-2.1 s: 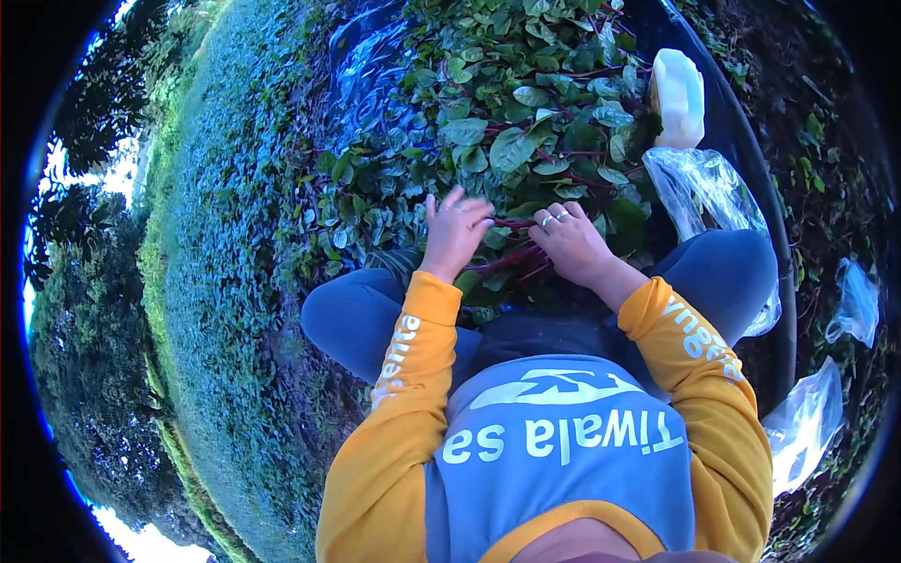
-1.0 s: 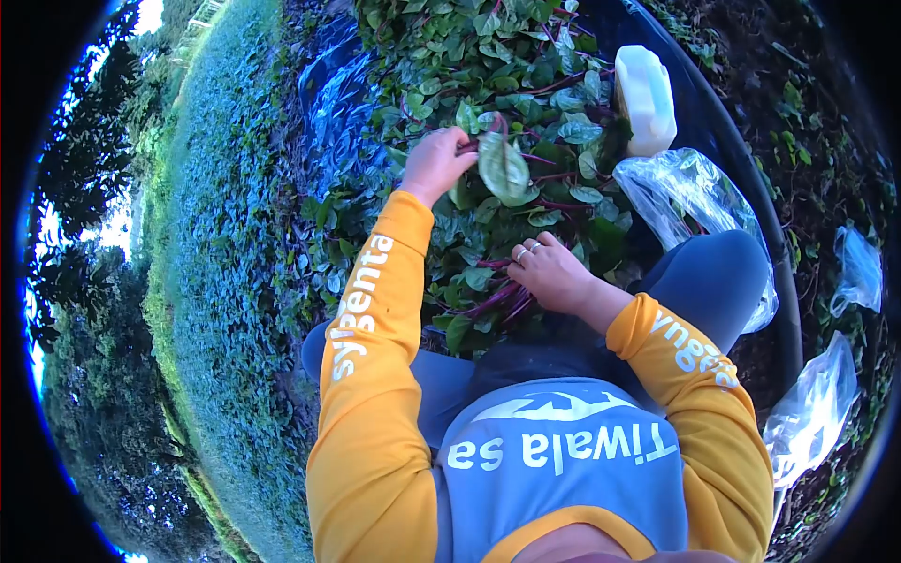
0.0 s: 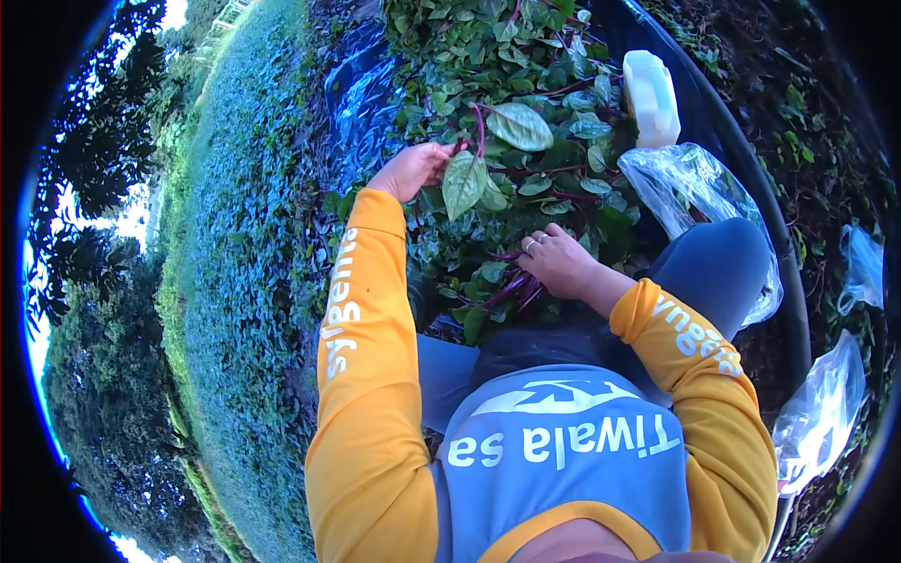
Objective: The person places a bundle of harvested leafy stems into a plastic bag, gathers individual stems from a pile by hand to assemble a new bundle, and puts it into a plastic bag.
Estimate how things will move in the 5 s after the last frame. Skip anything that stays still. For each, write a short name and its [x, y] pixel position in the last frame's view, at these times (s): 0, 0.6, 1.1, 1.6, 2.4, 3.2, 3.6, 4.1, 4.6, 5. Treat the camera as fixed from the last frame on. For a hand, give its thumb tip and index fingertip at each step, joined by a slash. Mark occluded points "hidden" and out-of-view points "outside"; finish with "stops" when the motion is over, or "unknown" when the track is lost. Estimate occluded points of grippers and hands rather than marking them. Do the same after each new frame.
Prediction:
red stem with large leaves: [479, 144] [497, 148] [504, 168] [503, 181] stops
thin leafy red stem: hidden hidden hidden [472, 194] [472, 194] [463, 206] [440, 179] [447, 167] [485, 194] [493, 215]
left hand: [451, 156]/[472, 154] [478, 165]/[473, 155] [495, 216]/[497, 208] [527, 240]/[489, 201] [522, 228]/[528, 235] [458, 199]/[452, 205] [444, 197]/[437, 185] [438, 217]/[436, 207] [489, 205]/[477, 186] [478, 221]/[484, 209]
right hand: [539, 268]/[532, 264] [538, 269]/[531, 264] [530, 267]/[514, 258] [526, 251]/[516, 239] [528, 263]/[525, 258] [529, 264]/[523, 259] [533, 263]/[525, 257] [536, 268]/[526, 261] [539, 267]/[529, 259] [529, 263]/[525, 250]

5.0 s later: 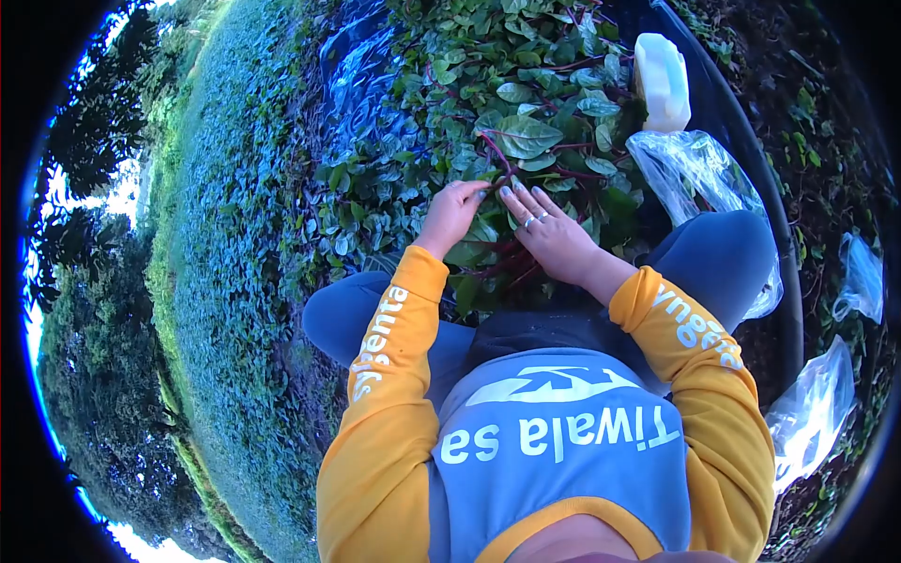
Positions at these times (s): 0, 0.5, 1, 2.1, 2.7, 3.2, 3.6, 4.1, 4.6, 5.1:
left hand: [477, 195]/[484, 182] [497, 221]/[498, 207] [492, 231]/[489, 223] [484, 228]/[485, 232] [457, 217]/[453, 214] [494, 258]/[489, 239] [505, 251]/[497, 251] [508, 267]/[504, 266] [513, 260]/[505, 265] [385, 197]/[360, 181]
right hand: [530, 241]/[525, 227] [541, 236]/[532, 221] [534, 250]/[515, 233] [534, 245]/[515, 225] [540, 250]/[522, 234] [543, 250]/[522, 229] [536, 253]/[525, 239] [535, 261]/[528, 252] [534, 262]/[528, 252] [542, 258]/[526, 244]

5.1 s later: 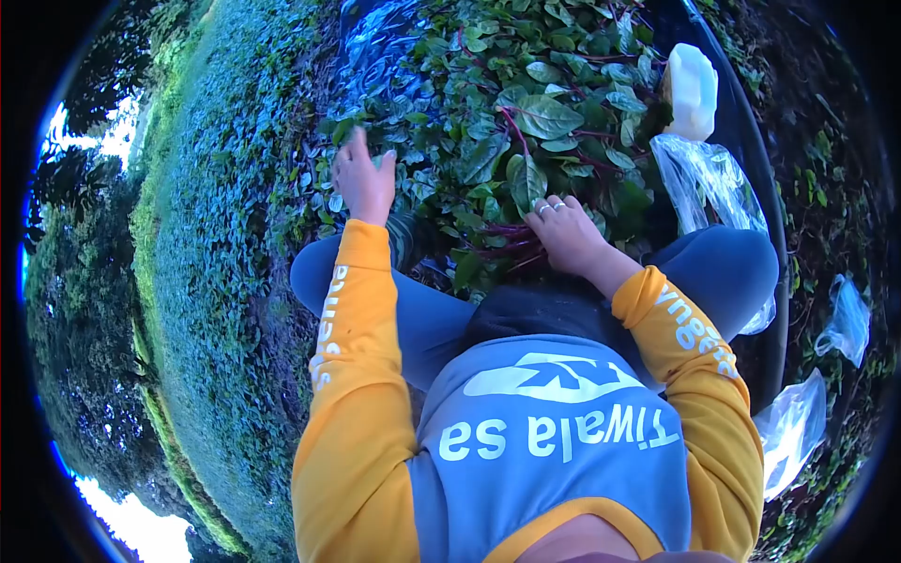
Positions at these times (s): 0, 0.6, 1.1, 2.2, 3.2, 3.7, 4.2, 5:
bundle of leafy red stems: [521, 246] [520, 244] [521, 244] [546, 226] [542, 223] [535, 228] [531, 243] [541, 232]
red stem with large leaves: [521, 138] [521, 138] [521, 138] [521, 138] [511, 110] [513, 135] [446, 124] [544, 167]
left hand: [398, 153]/[374, 132] [506, 216]/[506, 213] [503, 203]/[508, 200] [550, 232]/[538, 200] [502, 84]/[498, 84] [523, 144]/[502, 138] [442, 114]/[450, 103] [549, 155]/[544, 162]
right hand: [551, 239]/[537, 222] [547, 234]/[509, 197] [544, 232]/[508, 204] [557, 221]/[546, 194] [558, 214]/[554, 210] [557, 219]/[551, 212] [551, 229]/[548, 225] [563, 217]/[553, 203]

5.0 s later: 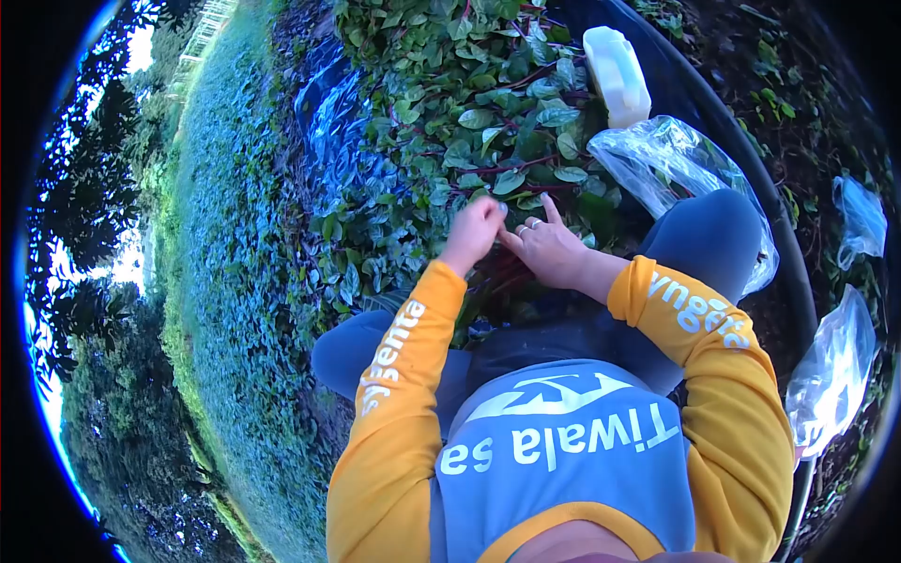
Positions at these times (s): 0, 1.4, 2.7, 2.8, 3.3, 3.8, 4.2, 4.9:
leafy red stem: [507, 167] [522, 188] [483, 220] [481, 223] [487, 223] [483, 226] [476, 227] [490, 199]
left hand: [498, 201]/[498, 207] [498, 195]/[500, 188] [401, 227]/[392, 225] [434, 221]/[425, 215] [463, 217]/[460, 216] [464, 213]/[455, 207] [391, 217]/[395, 217] [475, 224]/[474, 213]
right hand: [528, 254]/[515, 244] [551, 267]/[540, 252] [545, 256]/[536, 243] [542, 255]/[533, 244] [540, 258]/[532, 247] [541, 259]/[532, 248] [545, 259]/[535, 249] [541, 255]/[530, 243]

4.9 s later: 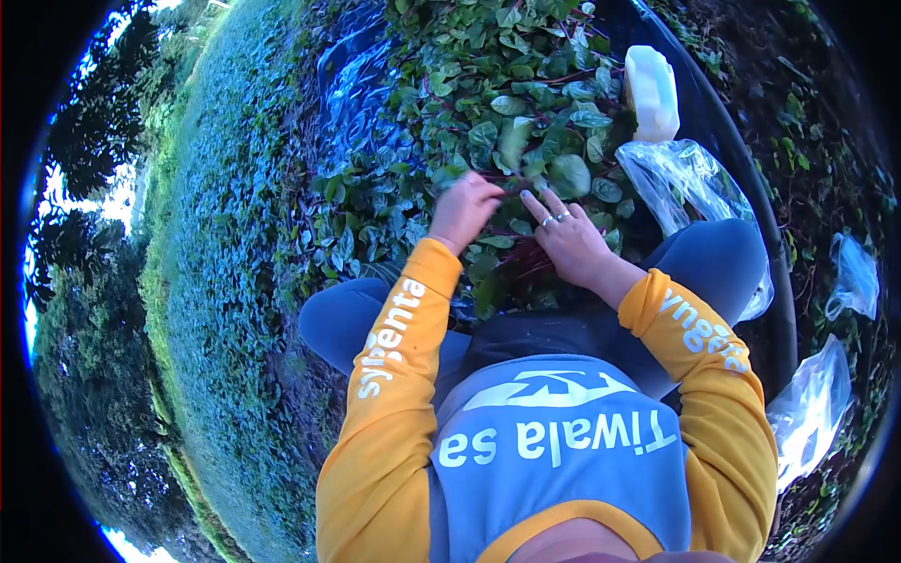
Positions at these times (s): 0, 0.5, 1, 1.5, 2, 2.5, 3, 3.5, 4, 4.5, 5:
leafy red stem: hidden hidden hidden [500, 177] [528, 185] [511, 120] [517, 167] [524, 167] [525, 167] [539, 205] [536, 205]
left hand: [495, 205]/[496, 194] [503, 228]/[504, 214] [539, 204]/[548, 215] [429, 160]/[444, 158] [523, 204]/[523, 190] [486, 150]/[492, 134] [502, 183]/[500, 176] [513, 181]/[511, 176] [523, 189]/[514, 180] [514, 212]/[515, 208] [512, 231]/[519, 229]
right hand: [556, 247]/[546, 233] [540, 248]/[533, 234] [536, 257]/[531, 250] [545, 265]/[540, 258] [554, 265]/[546, 252] [556, 264]/[547, 250] [557, 262]/[546, 250] [556, 265]/[544, 251] [554, 268]/[542, 253] [553, 266]/[534, 243] [548, 250]/[525, 224]

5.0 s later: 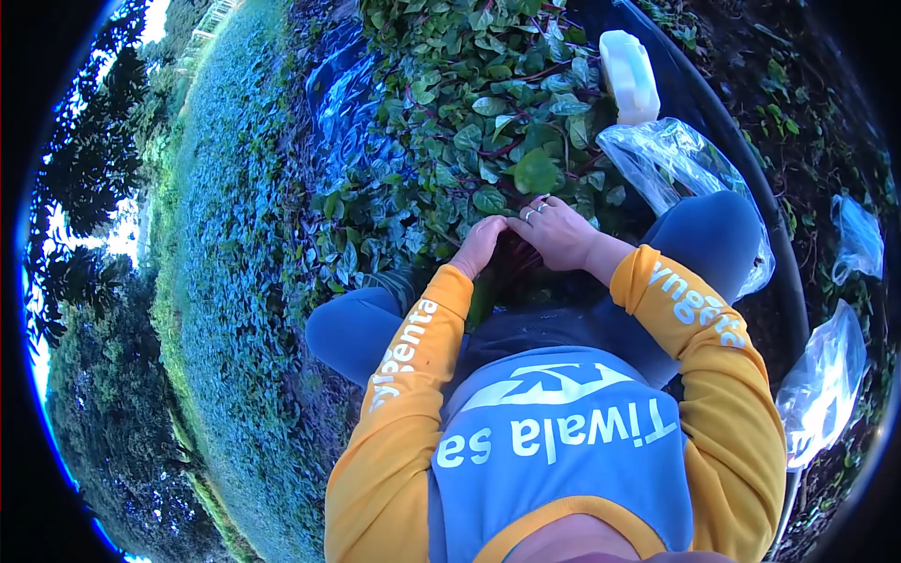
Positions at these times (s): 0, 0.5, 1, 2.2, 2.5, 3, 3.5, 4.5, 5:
bundle of leafy red stems: [518, 259] [515, 261] [520, 264] [522, 262] [524, 266] [516, 261] [520, 265] [527, 276] [522, 254]
leafy red stem: hidden hidden [521, 194] [545, 177] [546, 177] [491, 148] [518, 210] hidden hidden
curved leafy red stem: hidden hidden hidden hidden hidden hidden hidden [539, 198] [527, 213]
left hand: [503, 228]/[510, 225] [508, 233]/[513, 234] [503, 197]/[504, 194] [535, 180]/[535, 171] [533, 190]/[534, 178] [482, 166]/[481, 155] [516, 216]/[525, 221] [517, 193]/[517, 193] [526, 228]/[527, 219]
right hand: [538, 242]/[513, 219] [544, 261]/[535, 244] [546, 265]/[537, 246] [550, 266]/[549, 249] [554, 269]/[549, 253] [548, 260]/[540, 243] [542, 260]/[530, 234] [556, 289]/[551, 266] [546, 255]/[535, 226]

